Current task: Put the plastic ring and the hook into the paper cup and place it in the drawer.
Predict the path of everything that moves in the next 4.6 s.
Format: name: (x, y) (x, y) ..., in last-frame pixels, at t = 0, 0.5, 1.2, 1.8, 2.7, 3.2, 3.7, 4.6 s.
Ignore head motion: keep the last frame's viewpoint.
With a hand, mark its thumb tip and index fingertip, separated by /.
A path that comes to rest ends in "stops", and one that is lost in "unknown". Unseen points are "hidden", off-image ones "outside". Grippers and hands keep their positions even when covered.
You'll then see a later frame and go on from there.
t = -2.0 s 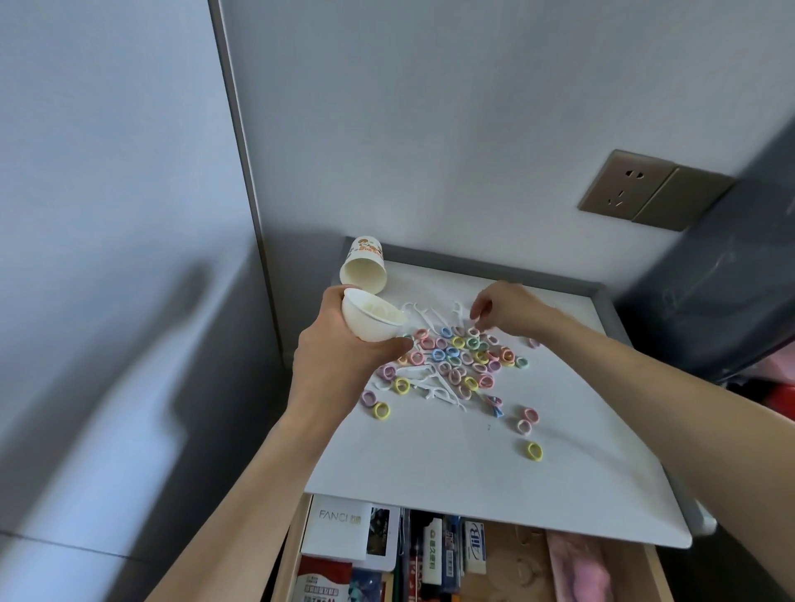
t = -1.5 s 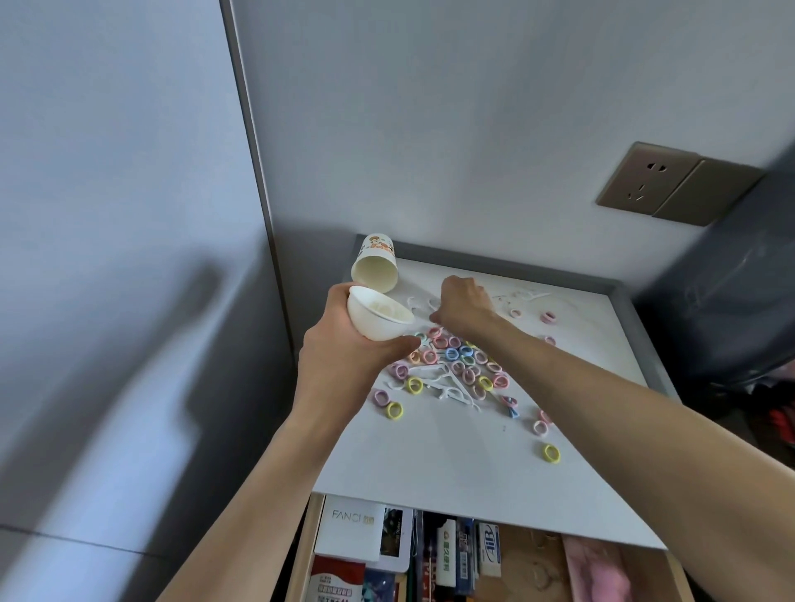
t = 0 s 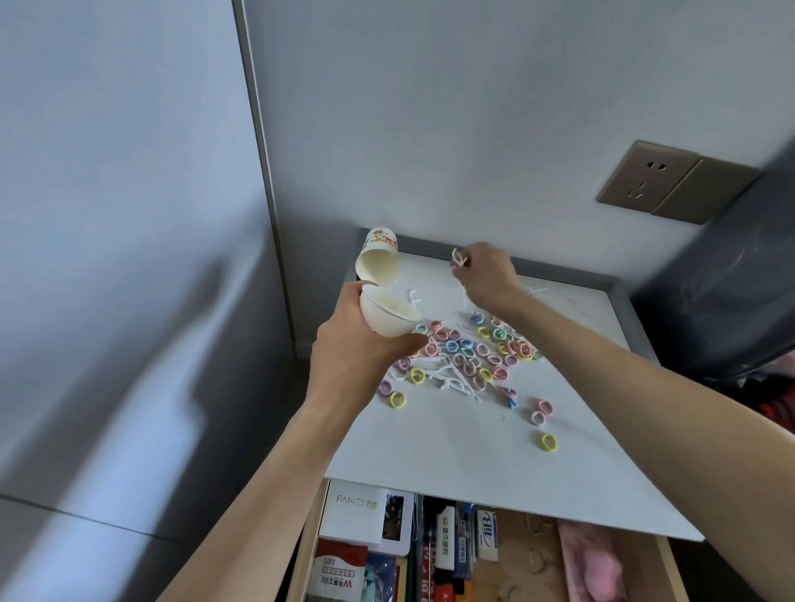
white paper cup: (389, 313) (410, 321) (419, 316) (409, 315) (349, 294) (331, 294) (354, 306) (373, 311)
small bunch of white floss picks: (460, 258) (435, 282) hidden hidden hidden hidden hidden hidden
large bunch of white floss picks: (452, 376) (452, 376) (452, 376) (452, 376) (452, 376) (452, 376) (452, 376) (435, 368)
left hand: (423, 334)/(381, 291) (447, 344)/(406, 297) (459, 342)/(414, 292) (446, 340)/(404, 292) (393, 311)/(347, 277) (379, 307)/(330, 277) (389, 328)/(346, 288) (410, 337)/(369, 291)
right hand: (462, 264)/(461, 272) (418, 279)/(411, 281) (483, 276)/(470, 265) (534, 306)/(529, 313) (413, 301)/(417, 298) (403, 308)/(402, 299) (406, 260)/(402, 265) (435, 384)/(440, 366)

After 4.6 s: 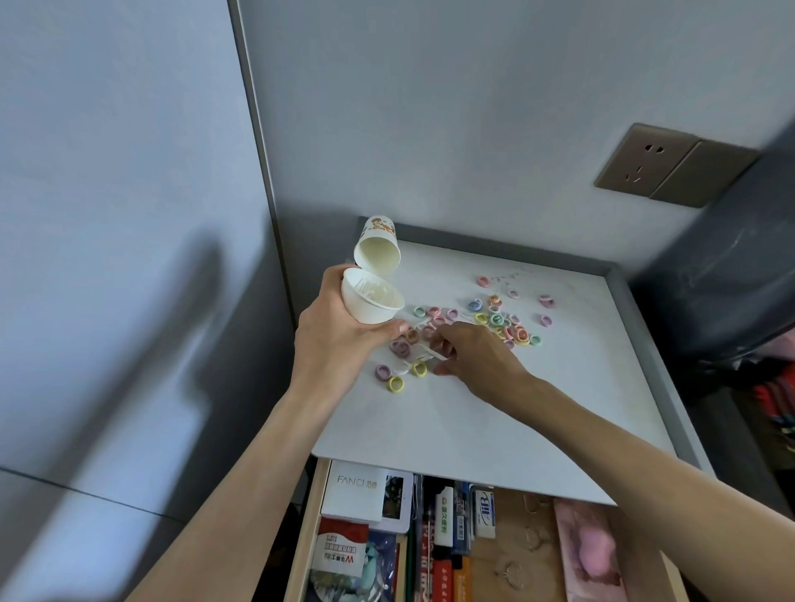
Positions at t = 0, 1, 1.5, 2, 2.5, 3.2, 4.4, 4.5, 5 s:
white paper cup: (370, 297) (378, 300) (391, 309) (381, 303) (334, 287) (311, 278) (379, 294) (382, 294) (387, 296)
large bunch of white floss picks: (434, 353) (461, 328) (404, 300) (386, 296) hidden hidden hidden hidden hidden
white floss pick: hidden (412, 362) (412, 362) (412, 362) (404, 364) (358, 332) hidden hidden hidden
yellow plastic ring: (420, 369) (425, 428) stops
left hand: (407, 322)/(366, 277) (414, 327)/(372, 280) (423, 338)/(389, 282) (415, 332)/(378, 279) (380, 304)/(330, 270) (357, 296)/(305, 264) (412, 322)/(371, 271) (417, 320)/(374, 272) (422, 324)/(380, 272)
right hand: (434, 369)/(439, 351) (444, 322)/(451, 325) (417, 298)/(417, 297) (401, 303)/(386, 293) (416, 368)/(415, 358) (379, 317)/(369, 319) (440, 280)/(434, 267) (452, 328)/(449, 304) (480, 310)/(478, 306)

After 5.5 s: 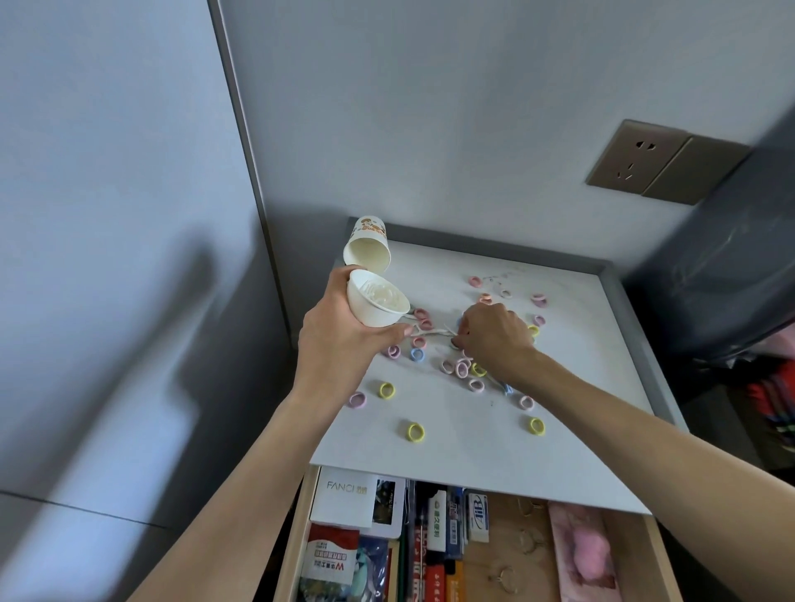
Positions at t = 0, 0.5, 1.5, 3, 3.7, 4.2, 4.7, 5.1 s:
white paper cup: (376, 299) (369, 296) (365, 296) (383, 300) (359, 293) (347, 294) (359, 298) (385, 308)
a few white floss picks: (435, 331) (423, 335) (412, 330) hidden hidden hidden hidden hidden
white floss pick: hidden hidden hidden hidden hidden (399, 315) (413, 239) hidden
left hand: (412, 326)/(369, 277) (405, 323)/(360, 275) (402, 323)/(359, 276) (414, 328)/(375, 275) (395, 316)/(350, 272) (384, 318)/(339, 276) (393, 325)/(353, 277) (418, 333)/(382, 279)
right hand: (458, 338)/(470, 342) (448, 321)/(453, 318) (428, 341)/(426, 330) (479, 323)/(472, 315) (427, 302)/(423, 295) (412, 314)/(414, 306) (422, 249)/(424, 252) (385, 298)/(370, 290)

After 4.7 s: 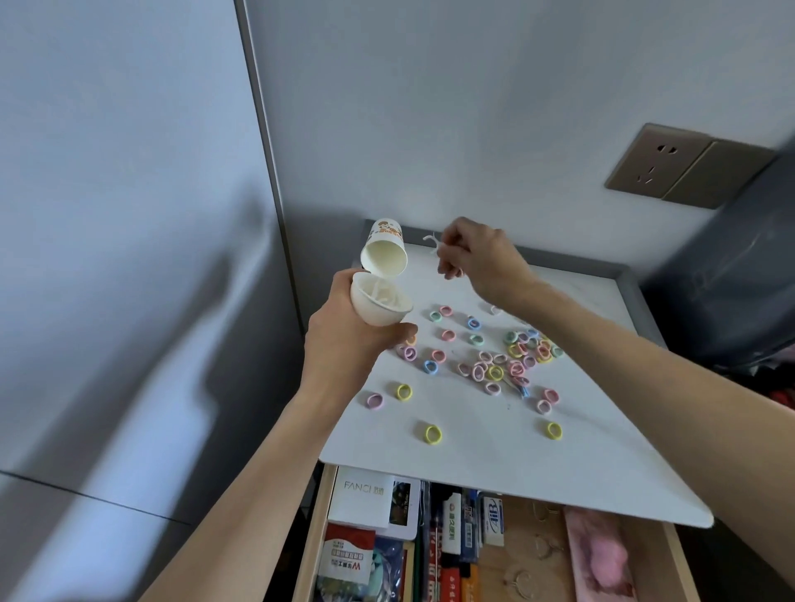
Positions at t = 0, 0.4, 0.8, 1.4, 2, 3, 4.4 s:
white paper cup: (379, 300) (406, 310) (417, 307) (430, 318) (433, 320) (431, 319) (542, 488)
left hand: (413, 328)/(373, 280) (438, 336)/(403, 282) (452, 335)/(413, 286) (460, 349)/(424, 298) (460, 355)/(425, 299) (460, 349)/(424, 296) (521, 547)/(502, 433)
right hand: (441, 252)/(443, 256) (405, 300)/(390, 293) (456, 294)/(447, 291) (516, 375)/(515, 376) (505, 293)/(497, 296) (438, 317)/(435, 321) (562, 464)/(557, 466)

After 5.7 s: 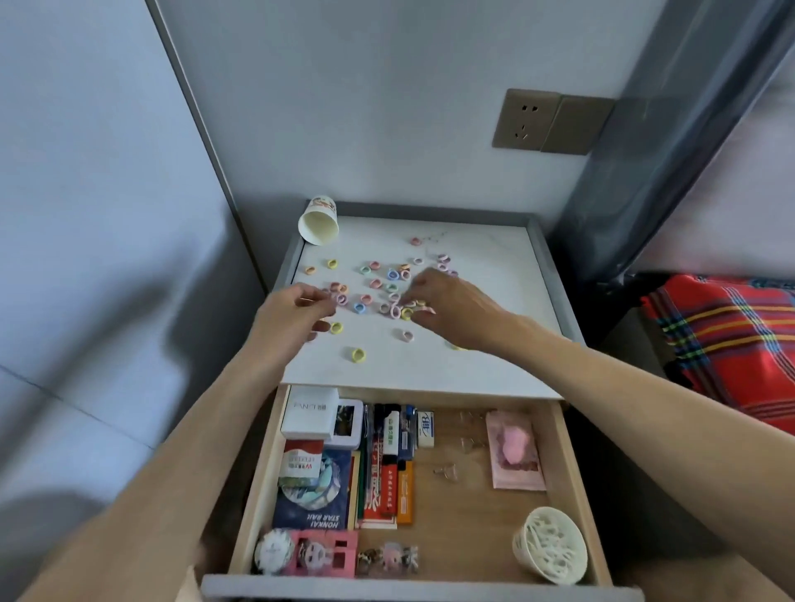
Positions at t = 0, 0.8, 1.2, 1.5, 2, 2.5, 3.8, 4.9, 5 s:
paper cup with orange print: (319, 221) (333, 216) (364, 278) (379, 290) (398, 307) (396, 301) (377, 293) stops
handful of pink and yellow plastic rings: (442, 321) (442, 321) (442, 321) (456, 327) (447, 306) hidden hidden hidden hidden
left hand: (332, 301)/(333, 301) (319, 275)/(292, 244) (389, 303)/(362, 256) (402, 319)/(378, 271) (415, 339)/(397, 281) (417, 335)/(395, 281) (400, 322)/(371, 274) (407, 323)/(378, 275) (406, 323)/(378, 275)
right hand: (410, 310)/(399, 300) (340, 223)/(347, 215) (432, 292)/(428, 280) (443, 345)/(442, 323) (450, 311)/(447, 310) (443, 296)/(440, 282) (419, 333)/(413, 323) (432, 300)/(430, 292) (436, 298)/(431, 296)

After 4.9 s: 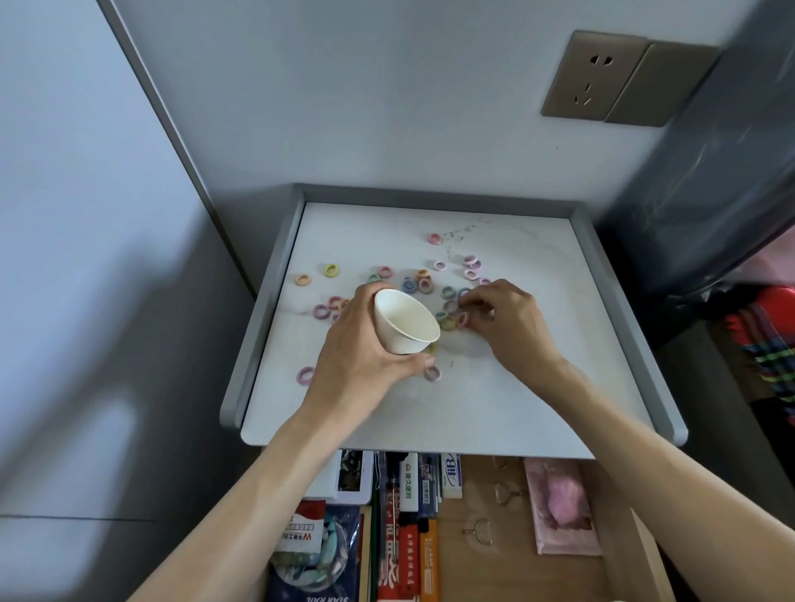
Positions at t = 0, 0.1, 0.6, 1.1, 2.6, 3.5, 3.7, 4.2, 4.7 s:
paper cup with orange print: (405, 321) (405, 321) (409, 324) (400, 317) (387, 308) (384, 309) (377, 304) (379, 305) (373, 310)
handful of mixed pastel plastic rings: (472, 307) (473, 307) (465, 277) hidden hidden hidden hidden hidden hidden
left hand: (438, 365)/(397, 296) (437, 364)/(397, 295) (440, 366)/(405, 294) (431, 353)/(393, 288) (425, 342)/(377, 281) (419, 339)/(377, 277) stops
right hand: (463, 320)/(459, 309) (467, 317)/(461, 314) (461, 289)/(456, 290) (480, 271)/(472, 257) (448, 299)/(441, 297) (430, 284)/(420, 271) (454, 344)/(445, 311) (457, 320)/(453, 323) (374, 303)/(370, 311)

